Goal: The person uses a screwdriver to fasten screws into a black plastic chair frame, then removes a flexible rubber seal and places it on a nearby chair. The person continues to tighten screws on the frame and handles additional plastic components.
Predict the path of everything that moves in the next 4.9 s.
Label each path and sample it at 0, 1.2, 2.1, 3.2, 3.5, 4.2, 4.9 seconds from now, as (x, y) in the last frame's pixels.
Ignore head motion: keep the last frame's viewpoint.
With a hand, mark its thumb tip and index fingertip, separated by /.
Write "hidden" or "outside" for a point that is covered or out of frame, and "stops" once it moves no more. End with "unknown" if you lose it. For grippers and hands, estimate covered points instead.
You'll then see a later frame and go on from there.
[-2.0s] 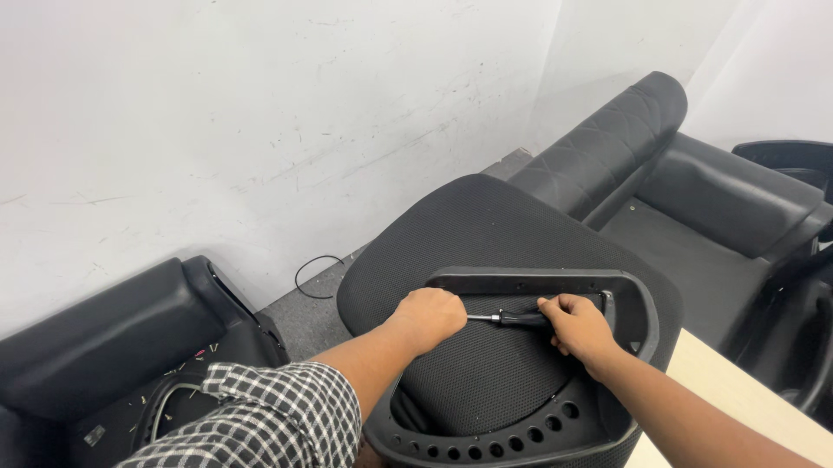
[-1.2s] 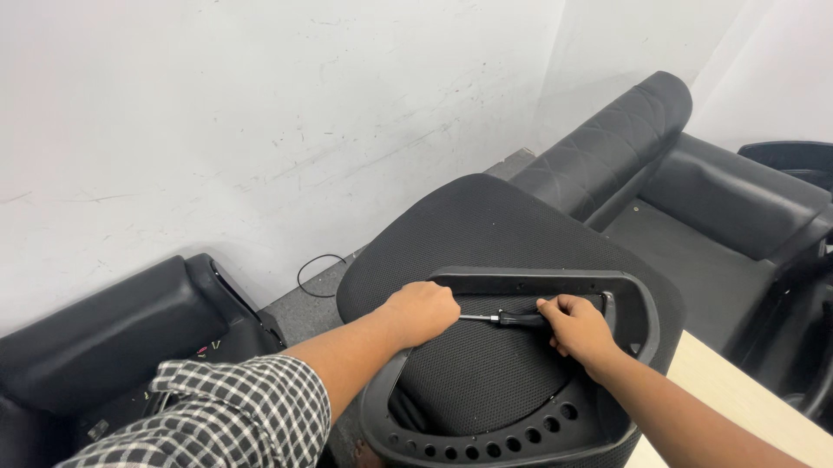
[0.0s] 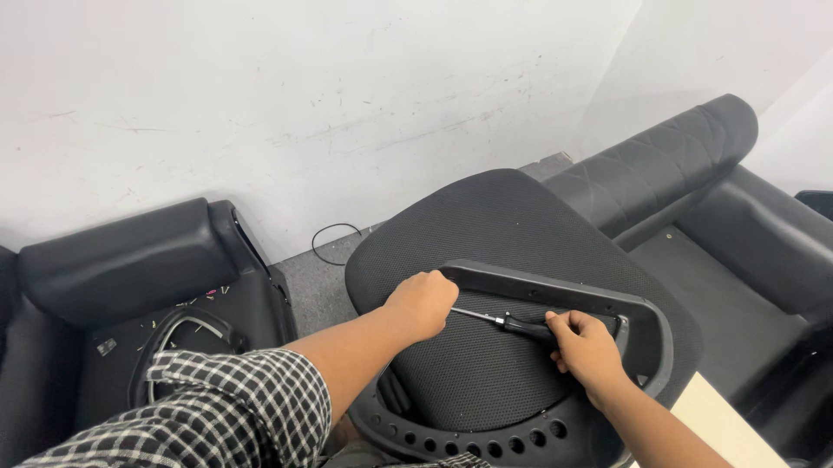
left hand: (432, 313)/(435, 309) (445, 303)/(437, 306) (450, 302)/(432, 302) (444, 297)/(438, 299) (432, 302)/(434, 306) (438, 304)/(435, 302) (435, 310)/(434, 310)

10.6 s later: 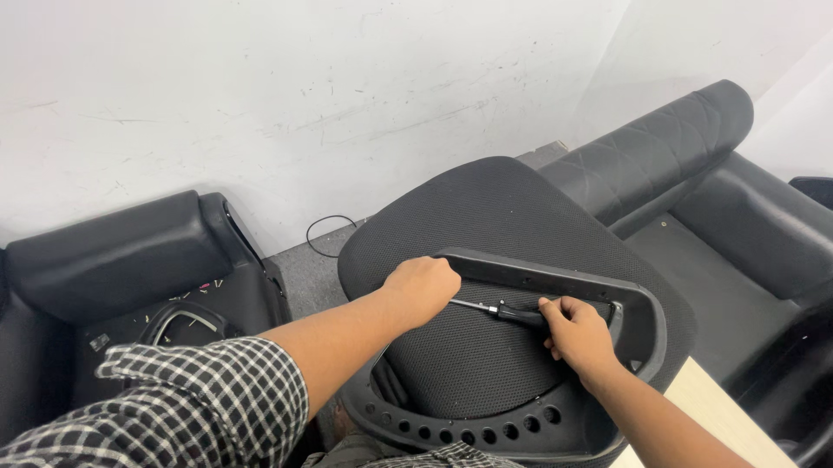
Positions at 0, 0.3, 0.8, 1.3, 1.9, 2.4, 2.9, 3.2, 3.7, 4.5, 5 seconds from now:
black-handled screwdriver: (510, 313) (510, 312) (512, 312) (511, 312) (511, 315) (516, 306) (526, 298) (539, 294) (544, 275) (536, 283) (518, 287)
small screw: hidden hidden hidden hidden hidden (440, 287) (445, 304) (443, 298) (438, 287) (428, 292) (416, 309)
left hand: (432, 290)/(435, 294) (429, 301)/(433, 300) (430, 298)/(434, 299) (433, 305)/(433, 306) (427, 307)/(424, 303) (430, 283)/(432, 296) (438, 302)/(441, 305) (431, 311)/(434, 312) (420, 280)/(424, 279) (418, 293)/(420, 287) (413, 308)/(413, 300)
right hand: (541, 301)/(542, 326) (541, 300)/(541, 323) (542, 299)/(541, 320) (543, 300)/(542, 322) (541, 303)/(543, 327) (538, 306)/(546, 305) (547, 297)/(556, 279) (568, 298)/(577, 279) (600, 268)/(595, 257) (593, 267)/(589, 258) (569, 258)/(551, 271)

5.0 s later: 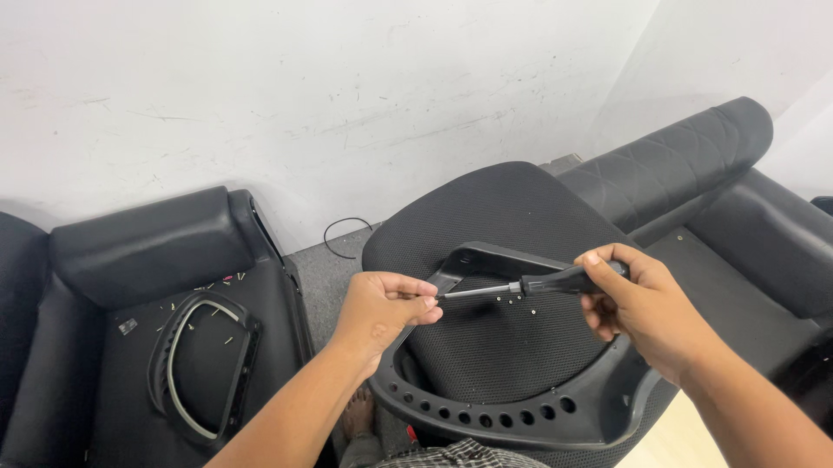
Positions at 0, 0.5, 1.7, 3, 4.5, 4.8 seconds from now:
black-handled screwdriver: (536, 283) (535, 286) (560, 281) (545, 276) (528, 281) (532, 270)
left hand: (433, 298)/(433, 290) (433, 302)/(432, 293) (436, 307)/(418, 295) (432, 312)/(417, 315) (420, 344)/(400, 333) (405, 341)/(396, 333)
right hand: (588, 256)/(569, 270) (582, 261)/(572, 273) (566, 271)/(580, 260) (562, 256)/(552, 253) (514, 239)/(547, 253) (543, 242)/(535, 230)

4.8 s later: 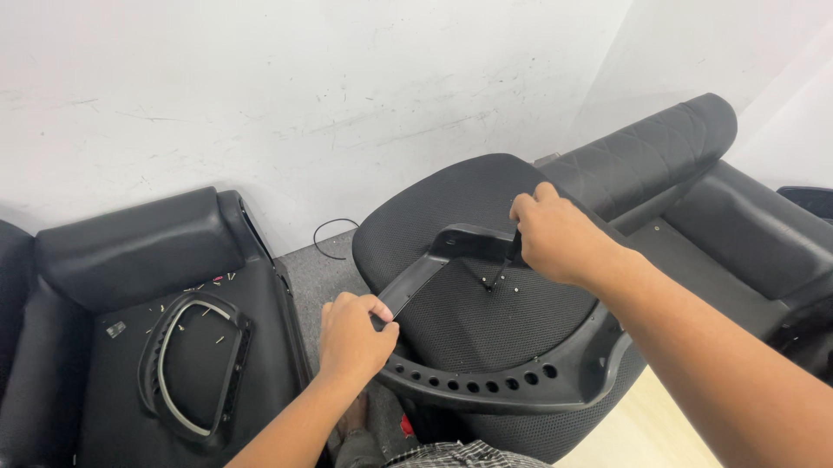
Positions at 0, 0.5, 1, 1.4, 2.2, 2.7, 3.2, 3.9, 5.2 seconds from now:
black-handled screwdriver: (513, 252) (509, 254) (504, 257) (524, 251) (511, 302) (515, 304) (490, 299) (483, 322) (572, 284)
black plastic armrest frame with holes: (493, 386) (491, 389) (492, 385) (492, 388) (492, 385) (474, 388) (474, 391) (473, 384) (455, 350)
left hand: (395, 327)/(386, 320) (390, 340)/(383, 330) (395, 341)/(386, 324) (395, 345)/(389, 330) (382, 331)/(377, 336) (384, 333)/(378, 341) (383, 335)/(374, 345) (354, 313)/(385, 332) (345, 310)/(347, 304)
right hand: (522, 225)/(514, 214) (525, 243)/(511, 235) (521, 235)/(517, 223) (520, 232)/(537, 234) (534, 323)/(542, 310) (518, 324)/(533, 321) (487, 315)/(508, 324) (490, 346)/(491, 353) (572, 308)/(580, 307)

